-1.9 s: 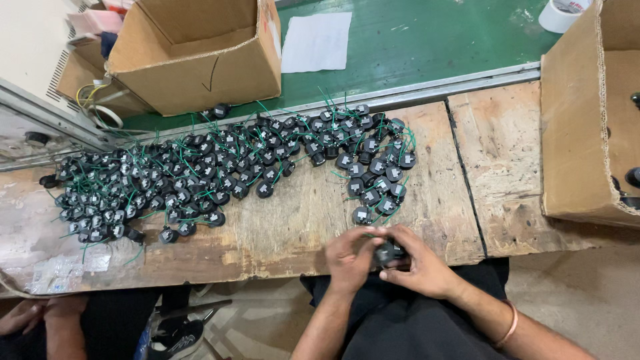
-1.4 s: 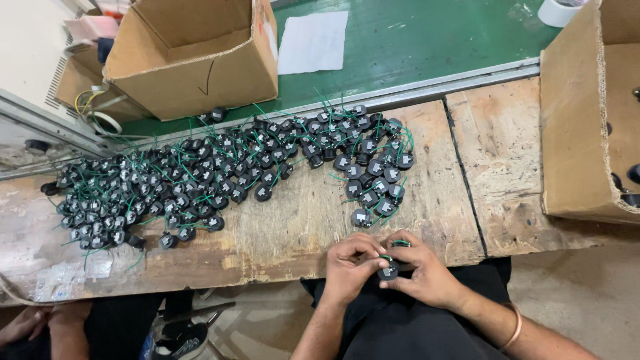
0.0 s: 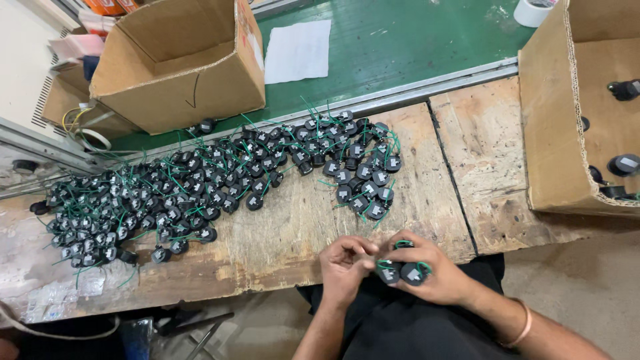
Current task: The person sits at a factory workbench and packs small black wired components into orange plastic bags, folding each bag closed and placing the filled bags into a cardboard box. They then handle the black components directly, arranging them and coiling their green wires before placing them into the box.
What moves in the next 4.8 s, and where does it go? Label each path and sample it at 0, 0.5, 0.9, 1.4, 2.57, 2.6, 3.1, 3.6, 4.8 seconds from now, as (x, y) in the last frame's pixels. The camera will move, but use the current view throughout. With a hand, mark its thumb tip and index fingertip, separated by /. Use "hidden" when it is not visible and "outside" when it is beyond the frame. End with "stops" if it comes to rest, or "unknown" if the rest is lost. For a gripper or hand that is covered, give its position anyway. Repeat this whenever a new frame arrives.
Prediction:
black component with green wire: (389, 272) (601, 167) hidden hidden hidden hidden hidden hidden hidden
black component with green wire: (358, 204) (330, 220) (396, 258) (387, 271) (398, 268) (398, 267) (413, 248) (401, 267) hidden
black component with green wire: (343, 177) (343, 177) (343, 177) (343, 177) (343, 177) (343, 177) (344, 195) (388, 266) (411, 261)
left hand: (374, 258)/(362, 249) (324, 217)/(325, 207) (389, 242)/(391, 240) (386, 258)/(371, 252) (380, 246)/(370, 247) (370, 239)/(361, 241) (336, 197)/(336, 191) (391, 266)/(374, 258) (329, 172)/(330, 166)
right hand: (394, 284)/(388, 260) (578, 176)/(571, 128) (388, 276)/(378, 239) (386, 281)/(382, 260) (396, 276)/(391, 254) (395, 277)/(391, 255) (400, 263)/(393, 225) (387, 283)/(384, 226) (396, 269)/(385, 252)

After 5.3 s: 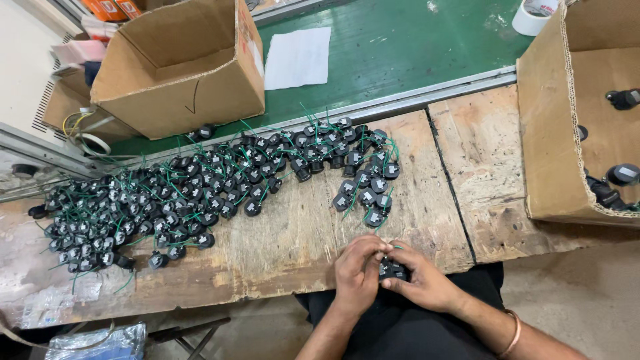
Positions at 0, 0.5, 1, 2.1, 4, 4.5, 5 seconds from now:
black component with green wire: (388, 269) (390, 282) (419, 276) (426, 274) hidden hidden hidden
black component with green wire: (341, 202) (341, 202) (319, 225) (404, 264) hidden hidden hidden
black component with green wire: (366, 197) (366, 197) (366, 197) (366, 197) (338, 217) (402, 265) (409, 273)
left hand: (380, 252)/(381, 248) (378, 265)/(366, 259) (328, 226)/(320, 216) (349, 209)/(357, 198) (334, 213)/(334, 205) (394, 267)/(389, 259) (383, 215)/(366, 200)
right hand: (383, 284)/(380, 252) (387, 298)/(384, 272) (391, 284)/(390, 265) (401, 282)/(393, 259) unknown

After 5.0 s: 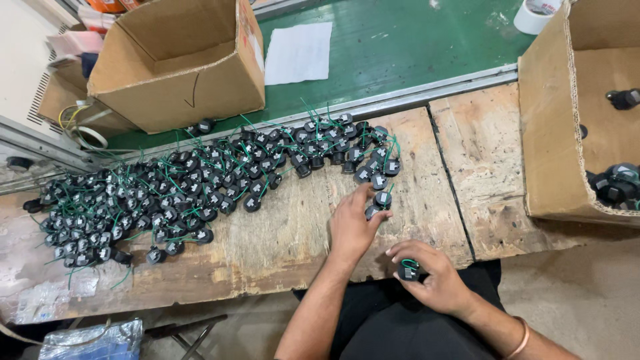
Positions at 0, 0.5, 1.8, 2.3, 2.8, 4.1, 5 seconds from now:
black component with green wire: (372, 212) (402, 263) hidden hidden hidden hidden hidden
black component with green wire: (363, 174) (363, 174) (402, 264) (405, 270) (434, 273) (457, 270) (450, 259)
black component with green wire: (348, 167) (348, 167) (348, 167) (348, 167) hidden (430, 263) (429, 249)
black component with green wire: (373, 165) (373, 165) (373, 165) (373, 165) (373, 165) (376, 173) (415, 264)
left hand: (383, 212)/(367, 197) (399, 248)/(395, 240) (396, 250)/(397, 243) (406, 261)/(389, 254) (356, 173)/(355, 166) (381, 187)/(367, 180) (407, 262)/(398, 256)
right hand: (397, 276)/(398, 261) (394, 274)/(392, 247) (391, 281)/(390, 256) (393, 281)/(396, 263) (404, 283)/(421, 271) (427, 280)/(417, 257) (429, 262)/(419, 243)

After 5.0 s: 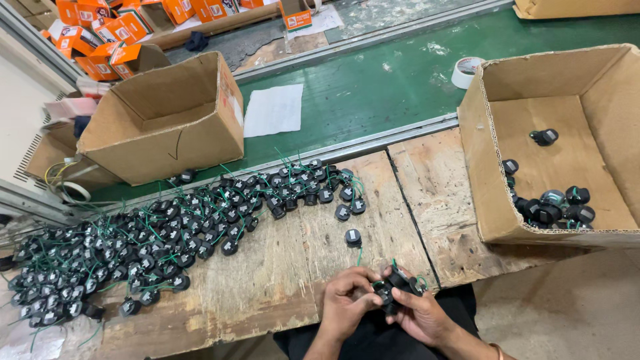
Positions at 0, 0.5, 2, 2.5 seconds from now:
black component with green wire: (398, 280) (565, 240) hidden hidden
black component with green wire: (383, 294) (533, 230) hidden hidden
black component with green wire: (353, 238) hidden (389, 297) (400, 281)
black component with green wire: (343, 212) (343, 212) (343, 212) (334, 254)
left hand: (376, 293)/(367, 288) (352, 256)/(364, 244) (373, 239)/(362, 234) (341, 249)/(338, 239)
right hand: (398, 292)/(388, 274) (513, 236)/(531, 221) (380, 308)/(377, 285) (385, 294)/(381, 258)

